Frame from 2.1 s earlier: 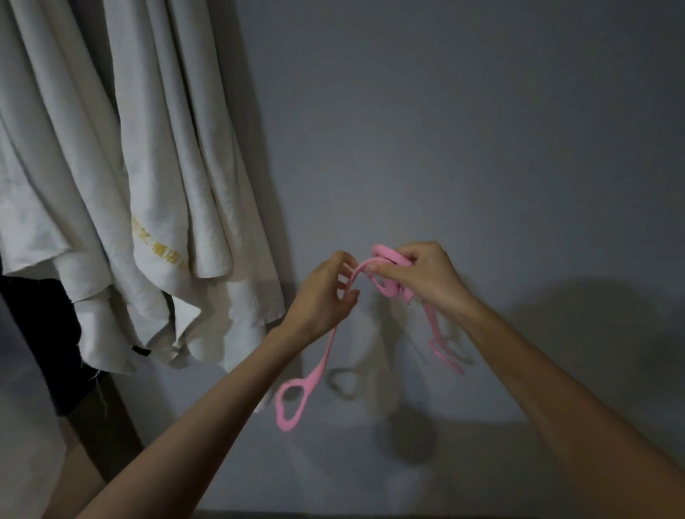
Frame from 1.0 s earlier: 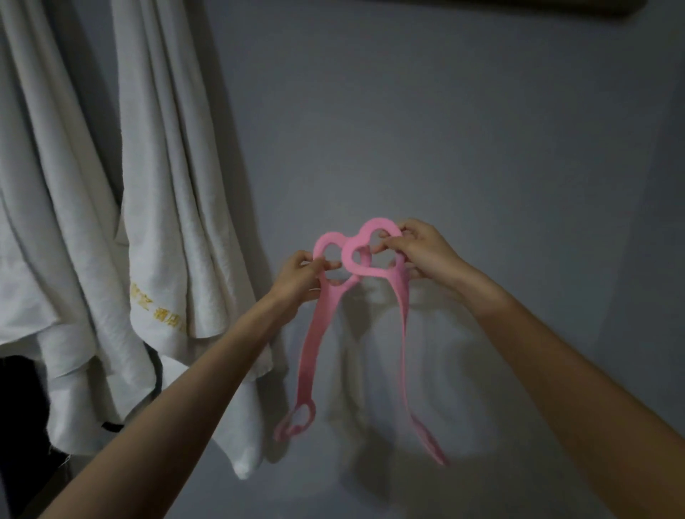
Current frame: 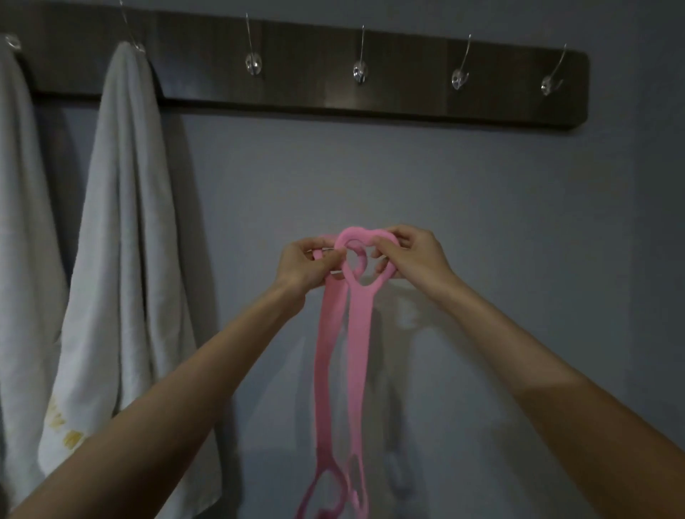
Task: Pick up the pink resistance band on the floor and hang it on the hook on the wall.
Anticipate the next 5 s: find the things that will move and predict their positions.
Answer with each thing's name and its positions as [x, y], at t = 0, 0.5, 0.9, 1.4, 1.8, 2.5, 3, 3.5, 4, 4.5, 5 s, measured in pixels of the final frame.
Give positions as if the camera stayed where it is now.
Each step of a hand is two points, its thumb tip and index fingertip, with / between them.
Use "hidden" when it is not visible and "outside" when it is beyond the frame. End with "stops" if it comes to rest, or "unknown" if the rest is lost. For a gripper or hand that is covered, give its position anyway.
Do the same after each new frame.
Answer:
pink resistance band with heart handles: [358, 358] [373, 257] [362, 212] [371, 179] [431, 179] [453, 185] [453, 187] [472, 186] [438, 185] [462, 164] [437, 168]
pink resistance band with heart handles: [323, 369] [314, 267] [317, 219] [293, 197] [344, 197] [398, 192] [400, 204] [497, 200] [510, 218] [507, 208] [504, 212]
left hand: [344, 253]/[341, 250] [343, 152]/[339, 152] [346, 98]/[343, 98] [317, 83]/[326, 77] [374, 83]/[386, 77] [421, 94]/[427, 87] [434, 87]/[424, 86] [475, 86]/[467, 91] [467, 81]/[455, 84] [469, 46]/[465, 52] [461, 73]/[455, 78]
right hand: [375, 241]/[373, 238] [371, 132]/[367, 129] [374, 79]/[372, 73] [376, 48]/[376, 43] [447, 52]/[446, 49] [469, 80]/[466, 77] [477, 80]/[481, 82] [510, 91]/[503, 96] [523, 101]/[514, 103] [522, 89]/[513, 92] [523, 88]/[512, 92]

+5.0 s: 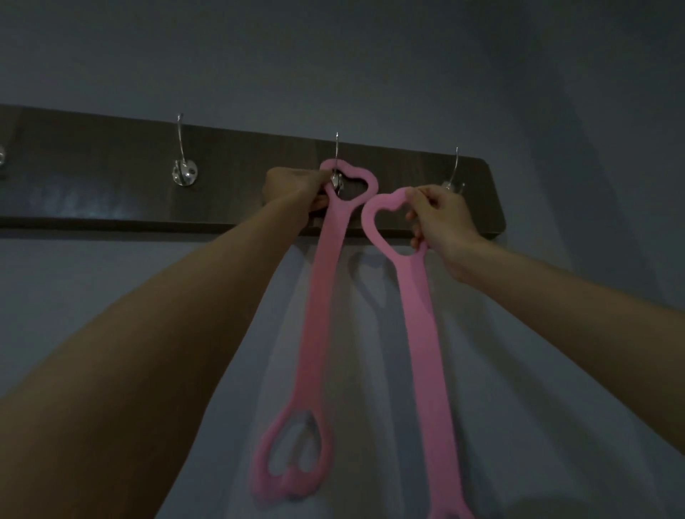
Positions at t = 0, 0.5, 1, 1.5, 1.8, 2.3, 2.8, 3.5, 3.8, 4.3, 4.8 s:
pink resistance band with heart handles: [319, 300] [353, 308] [338, 317] [324, 325] [341, 331] [349, 340] [357, 318] [328, 369] stops
pink resistance band with heart handles: [428, 369] [386, 339] [346, 312] [360, 325] [327, 329] [360, 324] [382, 323] [354, 334] [343, 383] stops
left hand: [332, 174]/[326, 180] [330, 208]/[319, 199] [342, 236]/[333, 225] [334, 240]/[330, 232] [333, 249]/[327, 244] [352, 280]/[345, 278] [355, 285]/[349, 284] [319, 316]/[309, 304] [266, 404]/[265, 360] unknown
right hand: [412, 189]/[401, 195] [356, 167]/[357, 171] [347, 166]/[350, 168] [356, 184]/[362, 181] [357, 207]/[373, 200] [355, 268]/[357, 264] [371, 266]/[374, 261] [360, 307]/[364, 292] [373, 445]/[340, 406] unknown

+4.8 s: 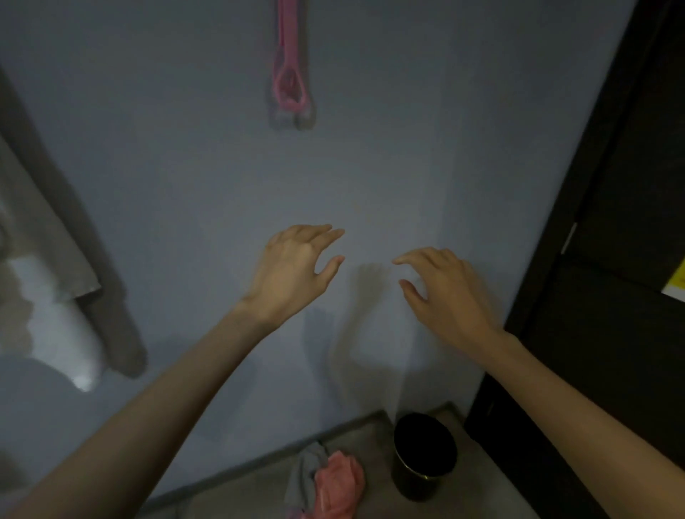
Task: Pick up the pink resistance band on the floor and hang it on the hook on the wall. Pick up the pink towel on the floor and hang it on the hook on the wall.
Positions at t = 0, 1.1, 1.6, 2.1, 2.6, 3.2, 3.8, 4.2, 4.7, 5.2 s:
pink towel: [338, 487] [338, 487] [338, 487] [338, 487] [332, 507] [337, 411] [362, 315] [354, 300] [341, 302] [360, 320]
left hand: [338, 258]/[337, 230] [354, 484]/[351, 469] outside/[324, 515] outside outside [351, 458]/[332, 437] [288, 340]/[287, 343] [296, 291]/[297, 279] [320, 279]/[295, 245] [330, 315]/[319, 297]
right hand: [405, 284]/[398, 265] [423, 493]/[418, 486] [378, 515]/[377, 508] [356, 516]/[349, 502] [352, 501]/[353, 500] [352, 428]/[349, 429] [385, 322]/[374, 321] [359, 333]/[346, 312] [349, 264]/[345, 250] [361, 238]/[375, 229]

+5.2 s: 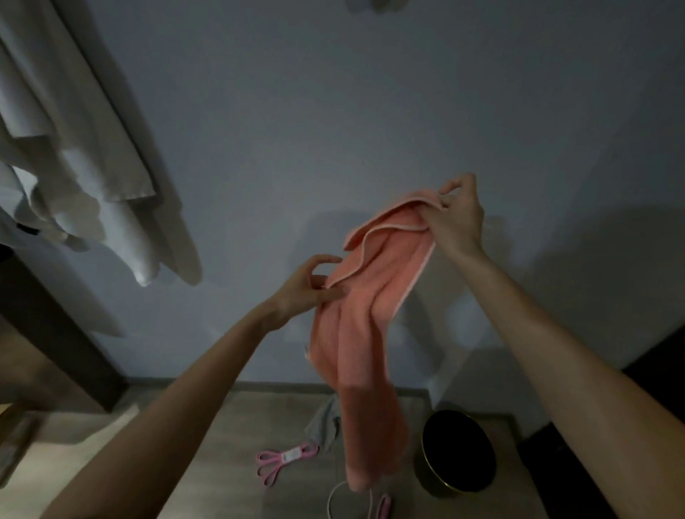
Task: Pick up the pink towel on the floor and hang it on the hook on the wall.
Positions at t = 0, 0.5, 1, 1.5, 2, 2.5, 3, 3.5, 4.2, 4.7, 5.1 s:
pink towel: [362, 321] [327, 335] [357, 311] [358, 321] [352, 378] [336, 338] [183, 237] [95, 169] [86, 83] [117, 14] outside
left hand: [347, 292]/[343, 264] [358, 235]/[363, 233] [308, 270]/[299, 269] [336, 249]/[307, 260] [370, 260]/[352, 268] [321, 217]/[322, 223] [196, 107]/[202, 97] [129, 44]/[129, 54] outside outside outside
right hand: [418, 198]/[443, 189] [363, 261]/[367, 249] [427, 187]/[426, 190] [416, 246]/[414, 240] [368, 234]/[364, 238] [339, 179]/[340, 181] [175, 50]/[182, 52] outside outside outside outside

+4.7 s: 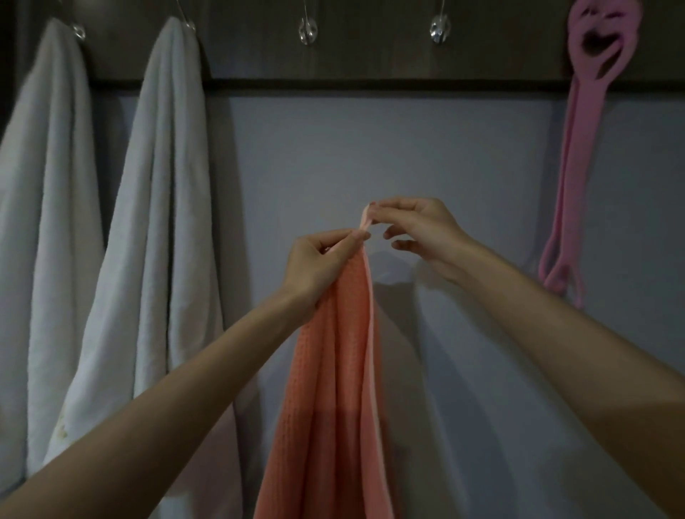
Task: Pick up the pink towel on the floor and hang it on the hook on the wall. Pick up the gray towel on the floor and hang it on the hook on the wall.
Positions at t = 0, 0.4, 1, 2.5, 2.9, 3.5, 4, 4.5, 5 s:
pink towel: [332, 391] [314, 309] [286, 223] [311, 247] [313, 256] [287, 291] stops
left hand: [364, 232]/[367, 230] [335, 163]/[340, 167] [293, 64]/[297, 64] [291, 136]/[284, 122] [280, 189]/[276, 174] [276, 390]/[277, 346] outside outside outside
right hand: [366, 209]/[364, 211] [340, 136]/[336, 144] [305, 30]/[302, 29] [301, 143]/[318, 138] [313, 197]/[327, 174] [349, 381]/[345, 338] outside outside outside

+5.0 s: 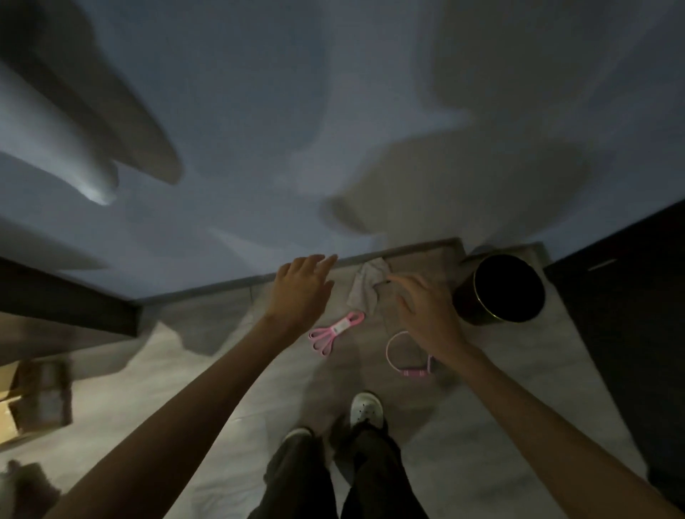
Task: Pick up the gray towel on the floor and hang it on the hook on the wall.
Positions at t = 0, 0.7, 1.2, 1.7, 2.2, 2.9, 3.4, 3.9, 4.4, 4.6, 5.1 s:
gray towel: [366, 285] [366, 285] [365, 285] [358, 288] [361, 232] outside hidden hidden hidden hidden hidden
left hand: [332, 279]/[332, 250] [344, 307]/[342, 294] [353, 311]/[354, 294] [360, 295]/[353, 275] [330, 220]/[331, 218] unknown
right hand: [400, 294]/[392, 281] [361, 313]/[360, 306] [365, 306]/[363, 305] [363, 278]/[362, 277] [388, 190]/[382, 191] unknown

